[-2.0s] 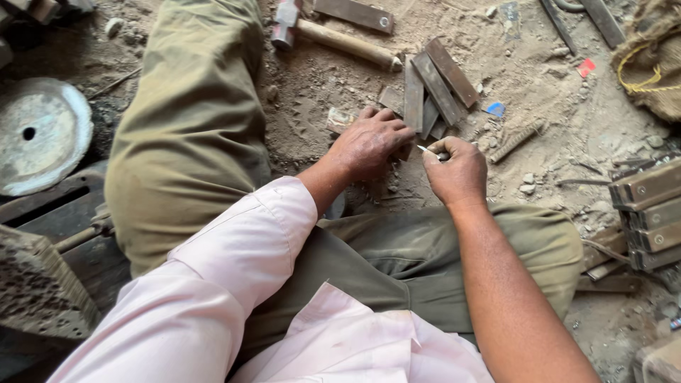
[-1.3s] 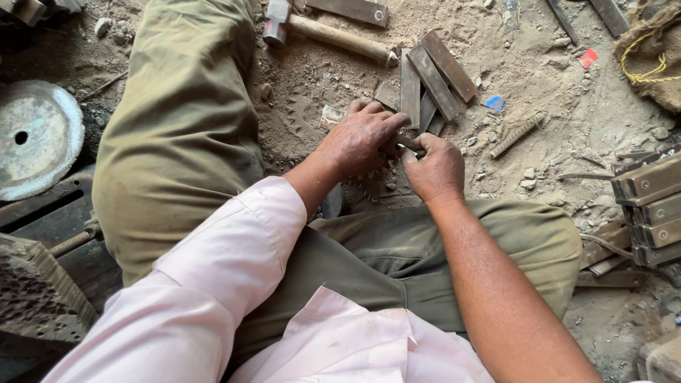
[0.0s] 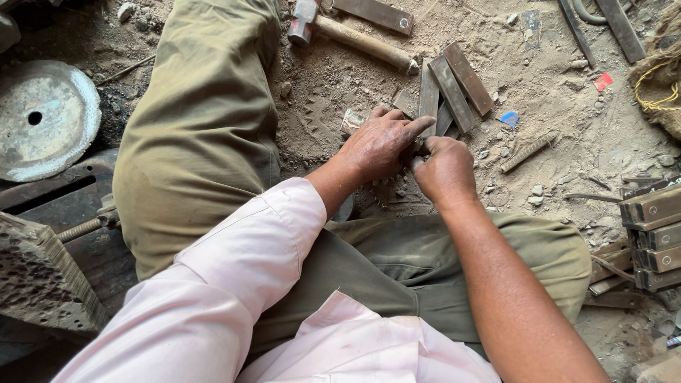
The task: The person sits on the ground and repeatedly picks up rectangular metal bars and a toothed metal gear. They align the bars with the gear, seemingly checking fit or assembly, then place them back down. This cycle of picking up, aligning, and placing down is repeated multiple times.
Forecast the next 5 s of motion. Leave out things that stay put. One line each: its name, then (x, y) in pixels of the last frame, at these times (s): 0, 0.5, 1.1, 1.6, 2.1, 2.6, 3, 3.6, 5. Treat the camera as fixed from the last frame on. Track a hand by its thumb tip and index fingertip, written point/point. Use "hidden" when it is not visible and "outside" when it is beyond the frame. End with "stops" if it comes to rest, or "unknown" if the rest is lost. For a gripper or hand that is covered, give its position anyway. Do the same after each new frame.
flat metal bar with a drilled hole: (387, 135) (388, 136) (388, 135) (387, 136) (386, 136) (386, 137) (385, 138) (400, 149) (268, 41)
left hand: (406, 152)/(431, 118) (404, 155)/(434, 111) (400, 158)/(432, 112) (405, 156)/(430, 112) (409, 160)/(429, 112) (406, 159)/(430, 111) (402, 155)/(431, 110) (387, 150)/(405, 141) (282, 44)/(269, 23)
right hand: (415, 160)/(421, 157) (416, 163)/(422, 160) (415, 159)/(417, 159) (415, 163)/(417, 159) (420, 163)/(419, 161) (427, 160)/(419, 159) (418, 162)/(416, 166) (494, 155)/(500, 148) (359, 19)/(364, 11)

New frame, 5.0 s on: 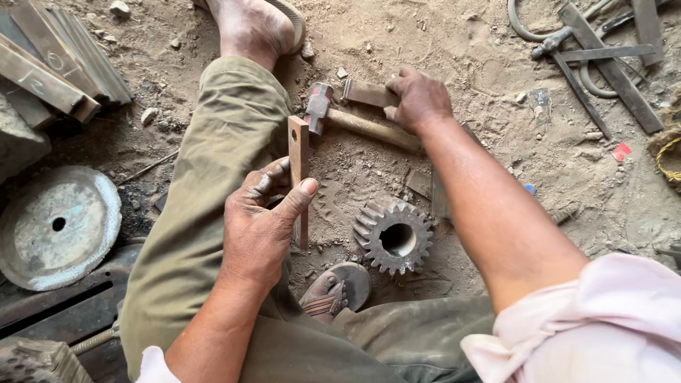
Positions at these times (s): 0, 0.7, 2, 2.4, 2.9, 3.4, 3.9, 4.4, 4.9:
flat metal bar with a drilled hole: (299, 181) (317, 176) (322, 183) (331, 191) (382, 219) (411, 248) (405, 238) (398, 234) (390, 230)
hammer with wooden handle: (360, 126) (408, 95) (547, 103) stops
rectangular metal bar: (372, 95) hidden (402, 104) stops
rectangular brownish metal bar: hidden hidden (492, 163) (407, 226) (415, 224) hidden hidden hidden hidden
left hand: (313, 186)/(299, 159) (329, 184)/(317, 159) (332, 188)/(323, 167) (345, 195)/(335, 169) (385, 242)/(375, 202) (398, 265)/(413, 237) (390, 254)/(406, 228) (379, 252)/(399, 208) (351, 250)/(340, 207)
right hand: (384, 113)/(390, 105) (427, 123)/(430, 115) (501, 178)/(500, 165) (432, 246)/(424, 226) (432, 251)/(430, 228) (483, 256)/(497, 223) (433, 262)/(440, 228) (434, 257)/(453, 226) (433, 257)/(432, 237)

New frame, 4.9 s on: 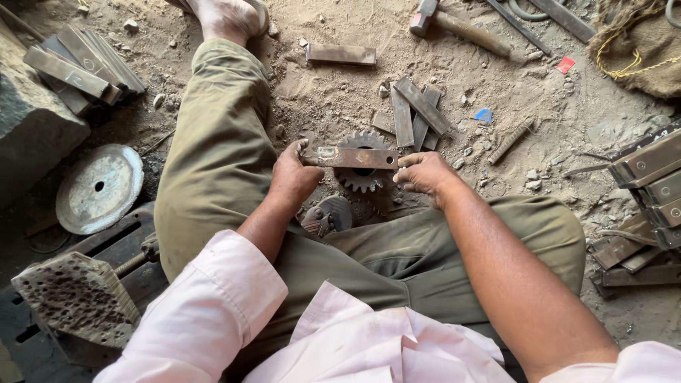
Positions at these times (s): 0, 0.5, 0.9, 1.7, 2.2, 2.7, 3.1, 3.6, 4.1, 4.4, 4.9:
left hand: (318, 171)/(307, 142) (327, 176)/(330, 146) (338, 172)/(342, 144) (345, 170)/(341, 146) (337, 171)/(324, 126) (328, 180)/(324, 163) (327, 178)/(324, 161) (343, 171)/(344, 146) (350, 173)/(344, 149) (355, 177)/(346, 150) (332, 181)/(316, 140)
right hand: (397, 178)/(397, 165) (395, 178)/(398, 145) (396, 173)/(398, 153) (389, 177)/(392, 153) (398, 178)/(409, 154) (398, 184)/(395, 162) (398, 182)/(394, 161) (399, 170)/(398, 152) (392, 174)/(395, 158) (393, 172)/(394, 160) (394, 184)/(405, 155)

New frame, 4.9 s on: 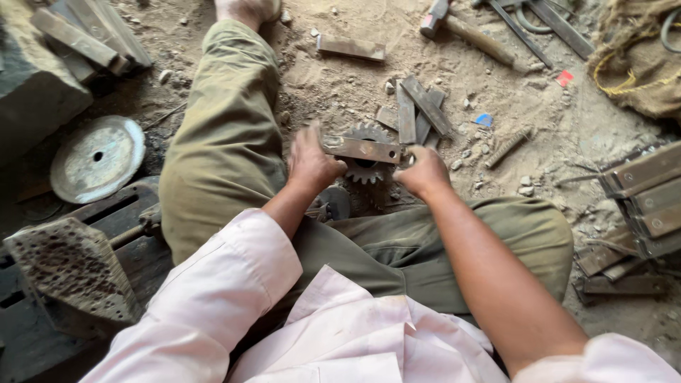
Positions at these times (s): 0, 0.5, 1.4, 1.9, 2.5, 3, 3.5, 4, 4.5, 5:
left hand: (339, 168)/(327, 127) (339, 175)/(336, 157) (335, 169)/(334, 167) (355, 163)/(359, 143) (361, 163)/(361, 138) (375, 166)/(385, 152) (377, 162)/(385, 153) (378, 164)/(387, 150) (381, 159)/(392, 147) (383, 160)/(393, 149)
right hand: (398, 178)/(411, 151) (404, 177)/(405, 162) (406, 177)/(404, 164) (399, 172)/(398, 151) (397, 172)/(402, 151) (410, 156)/(409, 150) (398, 156)/(403, 156) (400, 156)/(401, 155) (403, 155)/(399, 152) (413, 157)/(415, 151)

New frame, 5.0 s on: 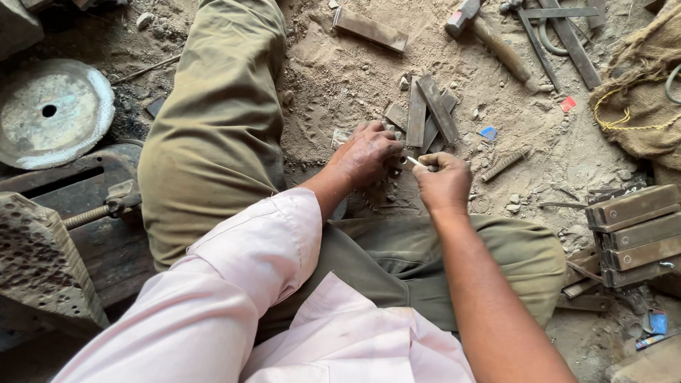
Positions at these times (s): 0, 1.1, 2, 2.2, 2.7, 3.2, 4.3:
right hand: (417, 166)/(420, 161) (407, 164)/(415, 166) (402, 159)/(410, 161) (402, 159)/(407, 167) (418, 158)/(419, 164) (411, 159)/(411, 160) (414, 157)/(407, 160)

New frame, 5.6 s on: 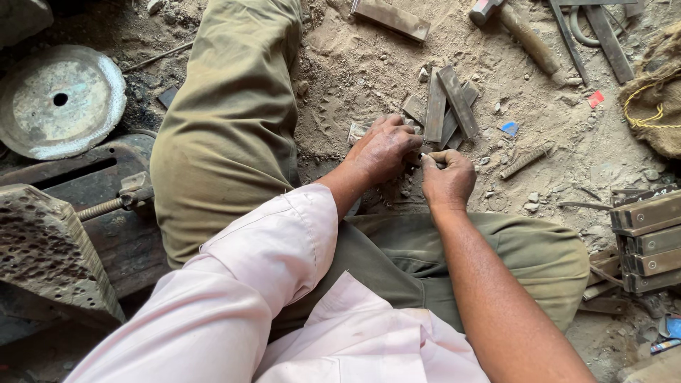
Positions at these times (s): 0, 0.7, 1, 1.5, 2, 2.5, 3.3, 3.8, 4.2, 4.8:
flat metal bar with a drilled hole: (385, 146) (383, 146) (385, 146) (399, 151) (401, 64) (320, 35) (326, 45) (325, 59) (338, 70) (357, 77)
white chalk stick: (426, 157) (424, 156) (422, 161) (489, 148) (439, 122) hidden hidden hidden hidden hidden
rectangular brownish metal bar: hidden hidden hidden hidden (395, 145) (389, 129) (387, 31) stops
rectangular dark metal bar: (459, 102) (459, 102) (459, 102) (459, 102) (459, 102) (459, 102) (443, 84) (446, 97) (383, 124) (382, 127)
left hand: (407, 159)/(417, 149) (405, 158)/(415, 149) (402, 161)/(413, 151) (399, 177)/(417, 154) (394, 101)/(396, 67) (329, 59)/(314, 22) (334, 65)/(324, 33) (334, 78)/(320, 47) (344, 90)/(333, 59) (358, 102)/(355, 71)
right hand: (424, 157)/(429, 160) (425, 157)/(427, 159) (419, 161)/(421, 162) (487, 156)/(493, 152) (412, 154)/(430, 127) (392, 147)/(394, 128) (430, 87)/(443, 83) (444, 117)/(451, 106) (396, 141)/(397, 134) (390, 148)/(394, 127)

